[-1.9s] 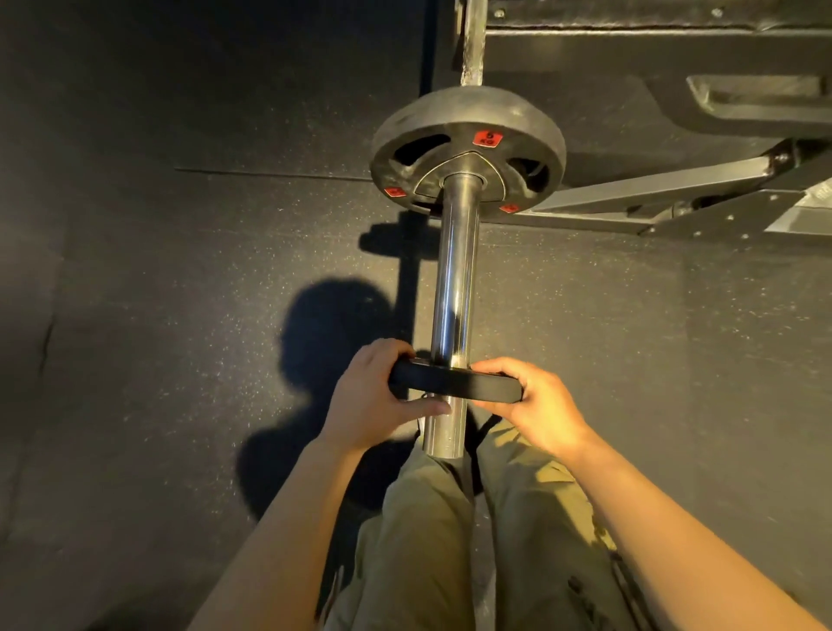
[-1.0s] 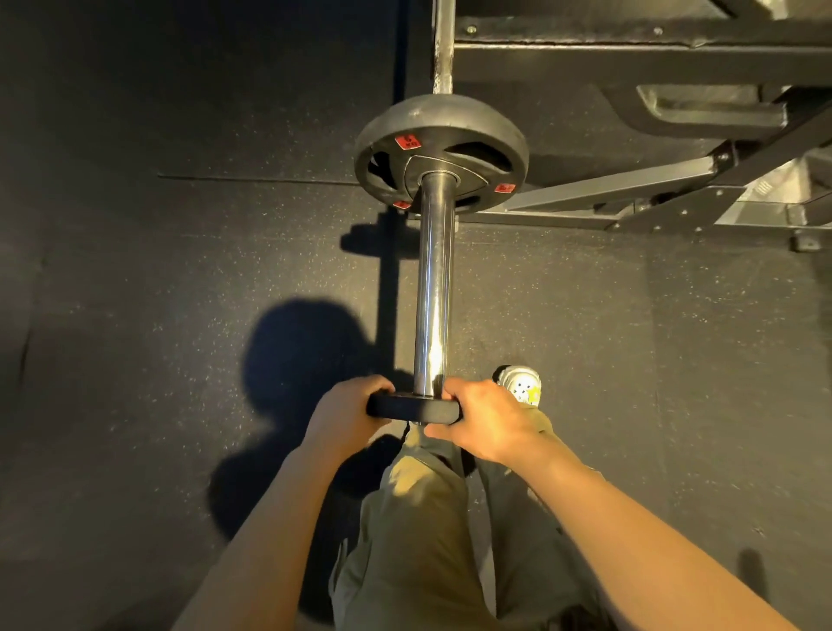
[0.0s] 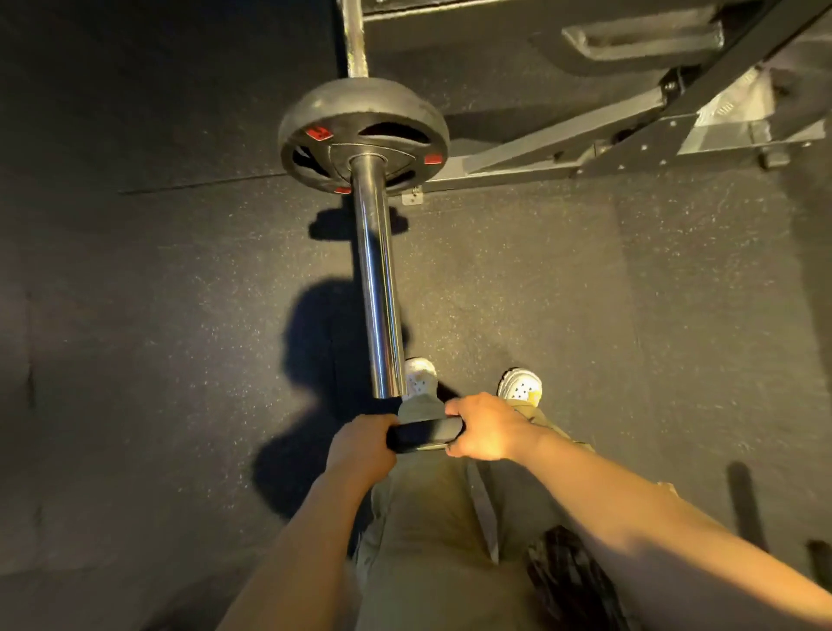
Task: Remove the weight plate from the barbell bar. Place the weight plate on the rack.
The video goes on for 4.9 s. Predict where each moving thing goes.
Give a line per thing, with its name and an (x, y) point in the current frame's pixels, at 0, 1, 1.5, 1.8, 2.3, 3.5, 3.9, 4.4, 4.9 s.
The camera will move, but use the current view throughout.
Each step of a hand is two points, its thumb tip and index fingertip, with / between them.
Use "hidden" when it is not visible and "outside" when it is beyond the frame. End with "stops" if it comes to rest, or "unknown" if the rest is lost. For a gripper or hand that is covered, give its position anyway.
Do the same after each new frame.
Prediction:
small black 2.5 kg weight plate: (425, 433) outside outside hidden hidden hidden hidden hidden hidden
left hand: (390, 443)/(404, 427) outside outside unknown
right hand: (448, 450)/(444, 424) outside unknown

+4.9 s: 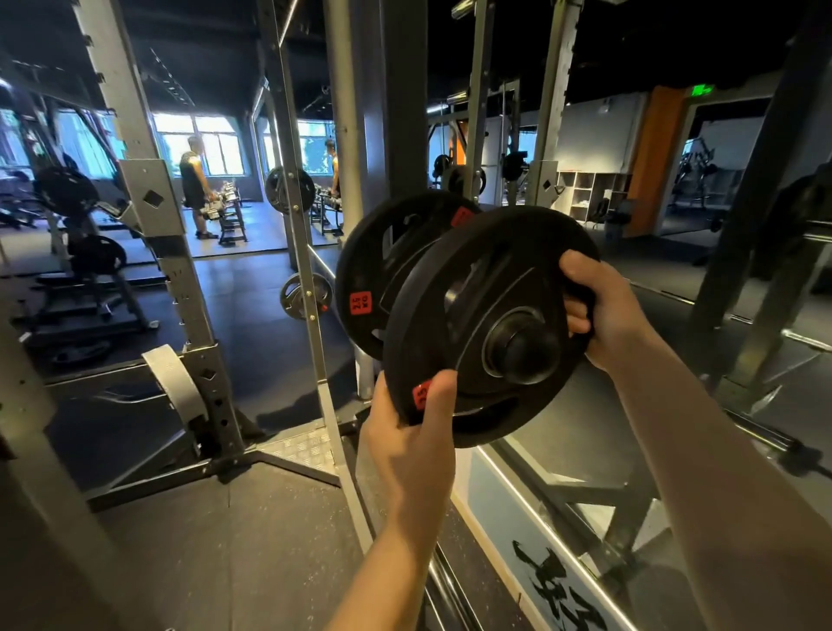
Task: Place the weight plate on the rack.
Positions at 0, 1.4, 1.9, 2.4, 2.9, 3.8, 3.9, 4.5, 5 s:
small black 2.5 kg weight plate: (494, 328) (469, 307) (455, 299) (461, 299) (448, 301) (445, 296) stops
left hand: (460, 369)/(437, 372) (435, 272)/(419, 279) (410, 278)/(397, 278) (418, 255)/(411, 255) (414, 256)/(396, 250) (397, 277)/(372, 245) (395, 273)/(372, 243) (394, 222)/(384, 203) (381, 268)/(368, 230)
right hand: (571, 263)/(556, 288) (545, 283)/(491, 273) unknown

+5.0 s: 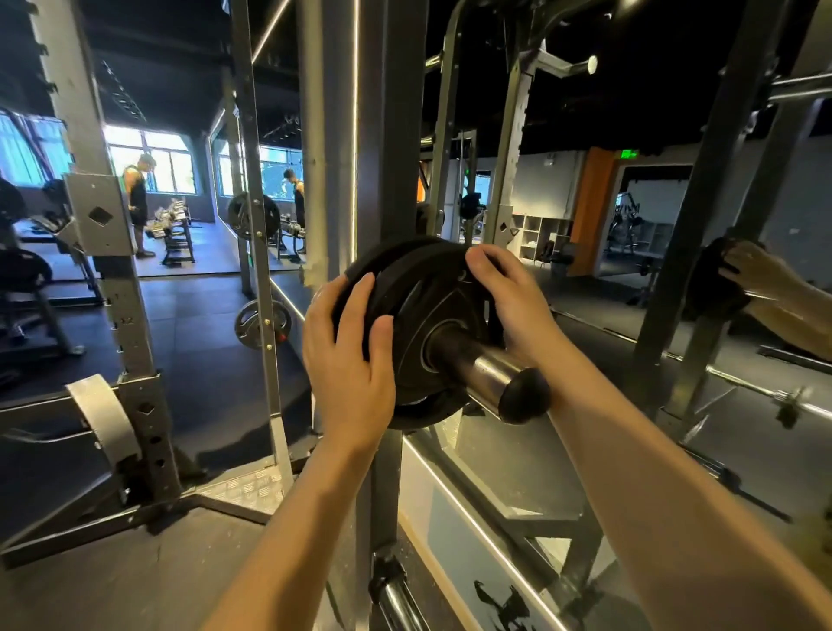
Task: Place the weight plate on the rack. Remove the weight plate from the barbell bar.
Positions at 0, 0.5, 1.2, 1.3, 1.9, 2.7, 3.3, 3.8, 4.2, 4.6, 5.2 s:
small black 2.5 kg weight plate: (433, 336) (432, 336) (432, 334) (430, 333) (419, 328) (420, 319) hidden hidden hidden hidden hidden
left hand: (379, 310)/(365, 271) (369, 289)/(360, 263) (387, 281)/(377, 242) (402, 268)/(390, 226) (410, 245)/(391, 220) outside/(281, 606) unknown
right hand: (467, 253)/(458, 252) (501, 303)/(481, 315) (469, 270)/(479, 240) (471, 276)/(481, 255) (474, 279)/(473, 279) (318, 623)/outside unknown

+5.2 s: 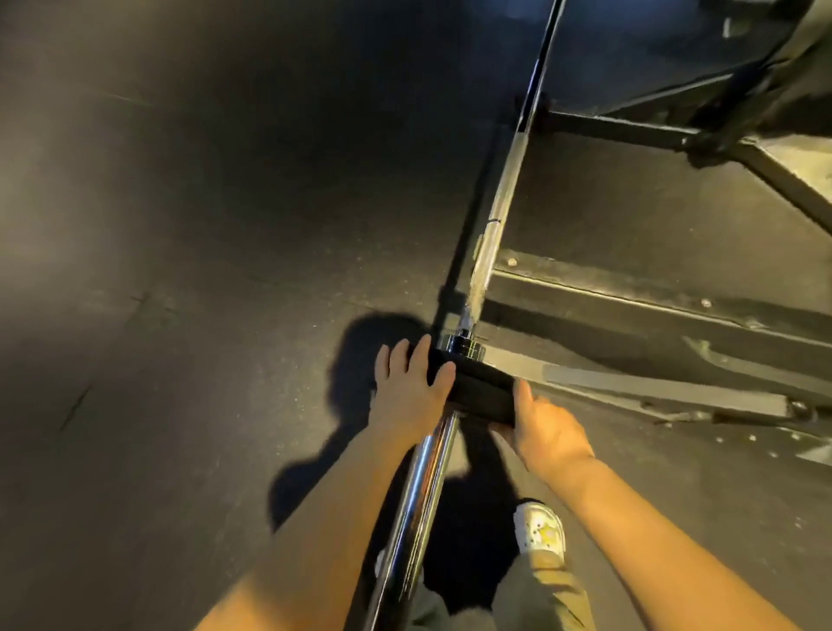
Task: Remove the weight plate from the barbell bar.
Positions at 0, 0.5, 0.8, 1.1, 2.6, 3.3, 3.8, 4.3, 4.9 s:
larger black 5 kg weight plate: (459, 388) (457, 395) (445, 397) (452, 399) (445, 455) (430, 461) (432, 483) (433, 490) (425, 505)
left hand: (446, 362)/(425, 330) (445, 365)/(418, 328) (431, 364)/(402, 328) (440, 377)/(409, 339) (409, 445)/(402, 428) (396, 425)/(387, 441) (434, 472)/(432, 471) (436, 496)/(436, 477) (401, 474)/(403, 486)
right hand: (497, 418)/(516, 383) (513, 423)/(517, 392) (513, 416)/(512, 396) (505, 419)/(515, 398) (495, 491)/(508, 456) (472, 496)/(485, 486) (467, 527)/(475, 488) (473, 518)/(477, 498) (444, 529)/(453, 509)

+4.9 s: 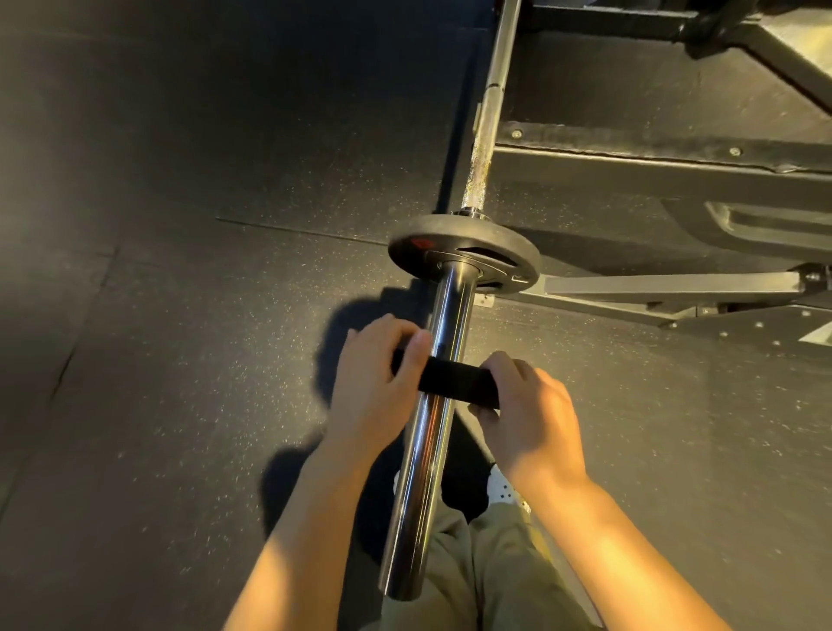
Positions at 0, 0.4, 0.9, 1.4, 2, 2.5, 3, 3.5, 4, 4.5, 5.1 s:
larger black 5 kg weight plate: (449, 379) (452, 384) (443, 431) (432, 439) (425, 462) (416, 485) (428, 508) (442, 525) (422, 519) (404, 534) (437, 537)
left hand: (423, 333)/(425, 351) (404, 345)/(417, 368) (384, 364)/(399, 385) (378, 388)/(390, 403) (347, 408)/(355, 429) (359, 440)/(372, 455) (470, 545)/(444, 485) (424, 496)/(402, 506) (318, 444)/(357, 498) (414, 508)/(413, 519) (449, 581)/(443, 510)
right hand: (473, 395)/(481, 373) (490, 422)/(504, 379) (405, 422)/(413, 397) (487, 463)/(487, 429) (474, 499)/(476, 461) (439, 528)/(445, 481) (461, 545)/(459, 483) (472, 561)/(485, 518) (476, 550)/(490, 533) (454, 557)/(461, 542) (485, 585)/(511, 492)

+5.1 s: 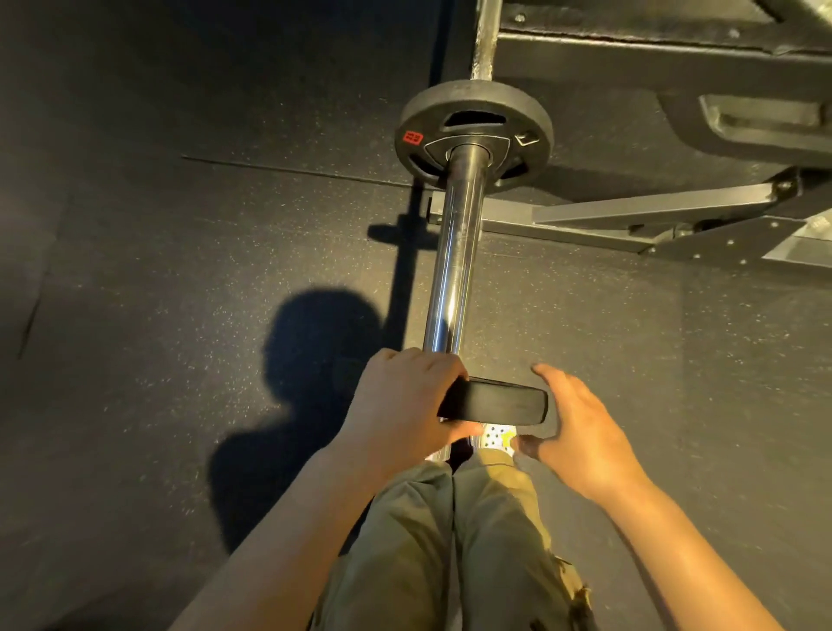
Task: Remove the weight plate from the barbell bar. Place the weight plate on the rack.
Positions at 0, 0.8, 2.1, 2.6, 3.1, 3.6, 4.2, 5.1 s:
larger black 5 kg weight plate: (467, 399) (451, 415) (428, 438) (427, 439) (415, 475) (427, 491) (590, 533) outside
left hand: (487, 423)/(474, 369) (415, 429)/(417, 393) (353, 438)/(357, 428) (349, 438)/(360, 430) (340, 477)/(345, 470) (352, 498)/(359, 488) (516, 515)/(526, 508) outside
right hand: (512, 440)/(530, 360) (479, 436)/(512, 413) (499, 467)/(487, 446) (496, 474)/(488, 447) (491, 500)/(484, 491) (503, 524)/(493, 509) (669, 600)/(639, 563) unknown

